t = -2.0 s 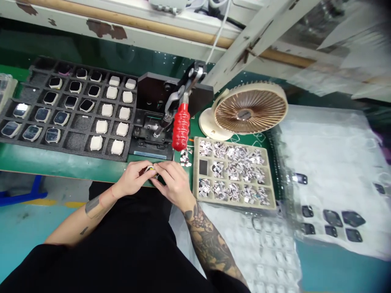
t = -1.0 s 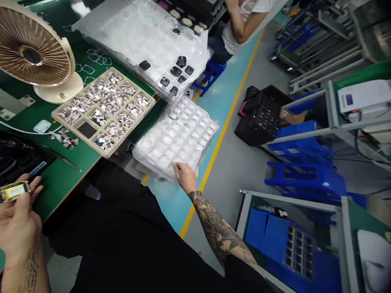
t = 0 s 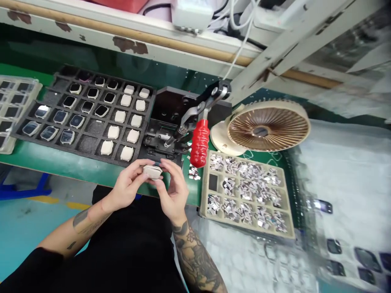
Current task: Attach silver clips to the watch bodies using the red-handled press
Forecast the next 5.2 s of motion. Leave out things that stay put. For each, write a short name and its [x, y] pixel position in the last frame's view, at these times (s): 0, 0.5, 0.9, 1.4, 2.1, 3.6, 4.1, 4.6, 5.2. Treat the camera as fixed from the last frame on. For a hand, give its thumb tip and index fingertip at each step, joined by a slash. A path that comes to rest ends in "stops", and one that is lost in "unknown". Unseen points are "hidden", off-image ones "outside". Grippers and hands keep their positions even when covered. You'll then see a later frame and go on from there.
red press handle: [200, 144] [200, 144] [200, 144] [229, 153] [329, 22] hidden [199, 145] stops
black tweezers: [181, 179] [181, 179] [181, 179] [181, 179] [181, 179] [181, 179] [181, 179] [197, 193] [198, 189]
white smartwatch body: [153, 171] [158, 173] [150, 168] [146, 168] [147, 164] hidden hidden hidden hidden
white smartwatch body: [101, 111] [101, 111] [101, 111] [101, 111] [101, 111] [101, 111] [104, 111] [109, 122] [159, 172]
white watch back cover: [152, 173] [158, 172] [150, 167] [147, 168] [147, 164] hidden hidden hidden hidden
left hand: [149, 174]/[154, 162] [155, 178]/[159, 167] [146, 163]/[151, 164] [151, 175]/[148, 162] [145, 171]/[150, 156] [87, 142]/[90, 134] [109, 111]/[98, 108] [116, 126]/[111, 119] [164, 173]/[161, 166]
right hand: [157, 178]/[159, 166] [164, 173]/[160, 172] [154, 170]/[151, 168] [224, 137]/[203, 112] [164, 160]/[158, 145] unknown

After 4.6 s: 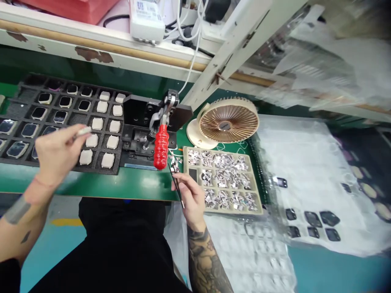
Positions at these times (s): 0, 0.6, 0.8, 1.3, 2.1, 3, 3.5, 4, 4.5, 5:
black tweezers: [177, 189] [176, 185] [172, 187] [167, 187] [235, 207] [167, 184] [167, 177] stops
white smartwatch body: [84, 131] [140, 174] [140, 175] [140, 177] [149, 171] [143, 179] [143, 179] [149, 180] [143, 178] [147, 180]
small silver clip: hidden hidden hidden hidden hidden hidden hidden [183, 176] [158, 176] [155, 180]
left hand: [92, 135]/[86, 128] [144, 175]/[141, 168] [144, 178]/[143, 167] [144, 180]/[145, 166] [151, 171]/[150, 165] [142, 181]/[144, 175] [144, 181]/[145, 172] [151, 184]/[151, 181] [148, 181]/[145, 178] [151, 185]/[149, 179]
right hand: [179, 182]/[171, 174] [168, 181]/[165, 177] [160, 182]/[158, 178] [158, 185]/[155, 182] [241, 208]/[232, 209] [175, 181]/[168, 168] [212, 178]/[207, 174] [190, 179]/[189, 175] [160, 176]/[161, 175] [156, 178]/[159, 179]

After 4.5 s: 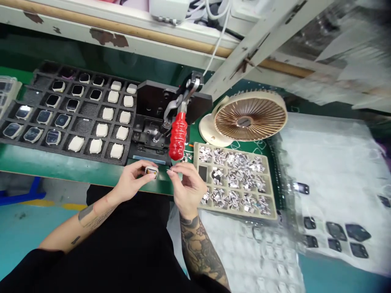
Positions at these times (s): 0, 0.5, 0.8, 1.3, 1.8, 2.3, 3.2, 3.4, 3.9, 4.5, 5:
red press handle: [178, 137] [178, 137] [178, 137] [178, 137] [178, 137] [178, 137] [178, 137] [178, 137] [178, 137] [176, 142] [281, 21]
white smartwatch body: [152, 171] [155, 174] [153, 173] [152, 173] [162, 172] [173, 177] [163, 180] [155, 175] [149, 170] [138, 169] [125, 163]
white watch back cover: hidden hidden hidden hidden hidden hidden [176, 188] [155, 176] [149, 169] [138, 169] [125, 163]
left hand: [157, 175]/[154, 171] [160, 178]/[157, 173] [159, 178]/[157, 171] [158, 174]/[156, 171] [169, 179]/[164, 164] [176, 184]/[177, 165] [171, 188]/[168, 172] [158, 183]/[159, 166] [145, 173]/[151, 163] [140, 175]/[139, 160] [130, 169]/[128, 158]
right hand: [169, 170]/[171, 170] [165, 172]/[168, 173] [161, 173]/[163, 173] [154, 179]/[156, 169] [200, 220]/[208, 215] [202, 289]/[203, 284] [179, 196]/[182, 190] [158, 181]/[156, 174] [153, 170]/[149, 168] [169, 160]/[166, 123] [156, 160]/[149, 148]

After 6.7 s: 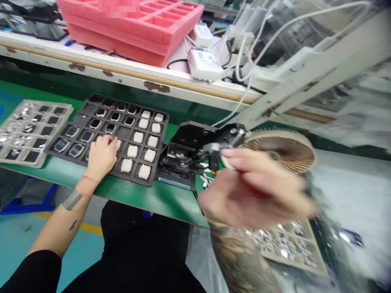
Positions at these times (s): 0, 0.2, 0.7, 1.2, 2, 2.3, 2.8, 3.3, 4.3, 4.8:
red press handle: [257, 186] [219, 171] stops
black tweezers: hidden hidden hidden [225, 210] [204, 204] [208, 207] outside [206, 216] [201, 206] [201, 206]
white smartwatch body: [129, 120] [129, 120] [146, 146] [171, 184] [178, 193] [176, 192] [179, 194] [179, 195] [180, 196] [184, 203]
small silver clip: hidden hidden hidden hidden hidden hidden hidden hidden [252, 195] [206, 206]
left hand: [116, 148]/[117, 141] [120, 139]/[118, 136] [135, 119]/[127, 120] [176, 188]/[172, 176] [181, 197]/[181, 184] [182, 194]/[179, 182] [182, 196]/[179, 184] [182, 197]/[180, 185] [180, 198]/[177, 191] [188, 206]/[187, 205]
right hand: [222, 159]/[222, 150] [206, 184]/[217, 173] [201, 206]/[198, 191] [220, 210]/[214, 201] [197, 203]/[192, 199] [201, 205]/[201, 200] outside [210, 212]/[202, 199] [256, 197]/[250, 192] [212, 207]/[207, 202]

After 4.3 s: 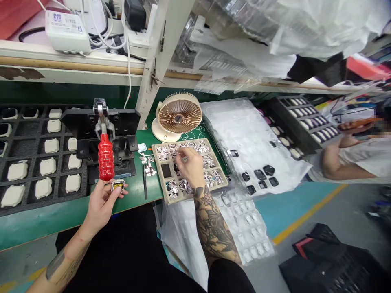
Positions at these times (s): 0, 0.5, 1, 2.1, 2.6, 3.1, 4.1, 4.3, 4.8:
red press handle: [106, 158] [106, 158] [106, 158] [106, 158] [106, 158] [106, 158] [106, 158] [106, 158] [113, 82]
white smartwatch body: [119, 186] [124, 190] [124, 192] hidden [112, 186] [118, 186] [105, 193] [99, 193] [97, 198]
white watch back cover: hidden hidden hidden hidden [239, 258] [228, 210] [105, 192] [99, 192] [97, 198]
small silver clip: [177, 153] [138, 184] hidden hidden hidden hidden hidden hidden hidden
left hand: [119, 188]/[116, 182] [127, 192]/[129, 190] [128, 193]/[129, 194] unknown
right hand: [179, 154]/[175, 151] [144, 182]/[138, 180] [130, 190]/[124, 187] [231, 247]/[231, 236] [236, 260]/[237, 251] [220, 214]/[234, 210] [110, 190]/[106, 188] [110, 186]/[107, 180] [80, 159]/[87, 81]

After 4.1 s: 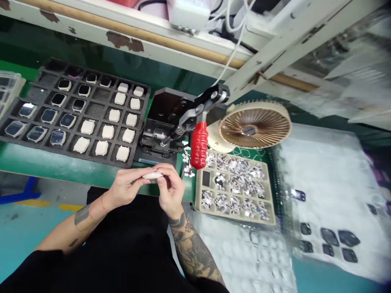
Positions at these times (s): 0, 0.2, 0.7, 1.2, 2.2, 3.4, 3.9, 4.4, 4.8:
black tweezers: [180, 180] [180, 180] [180, 180] hidden hidden hidden [211, 192] [178, 183] [179, 176]
white smartwatch body: hidden hidden hidden hidden [166, 162] [97, 111] stops
white smartwatch body: [153, 176] [146, 173] [143, 176] [139, 168] [156, 160] hidden hidden hidden hidden
white smartwatch body: [105, 81] [105, 81] [105, 81] [105, 81] [105, 81] hidden [108, 107] [154, 172] [155, 173]
white watch back cover: [153, 175] [146, 173] [143, 176] [139, 168] [156, 160] hidden hidden hidden hidden
left hand: [148, 179]/[155, 171] [143, 176]/[149, 165] [147, 187]/[144, 172] [138, 173]/[145, 161] [159, 168]/[161, 157] [115, 87]/[104, 82] [111, 106]/[110, 103] [154, 172]/[157, 162] [155, 175]/[158, 163]
right hand: [159, 175]/[154, 172] [163, 173]/[163, 166] unknown

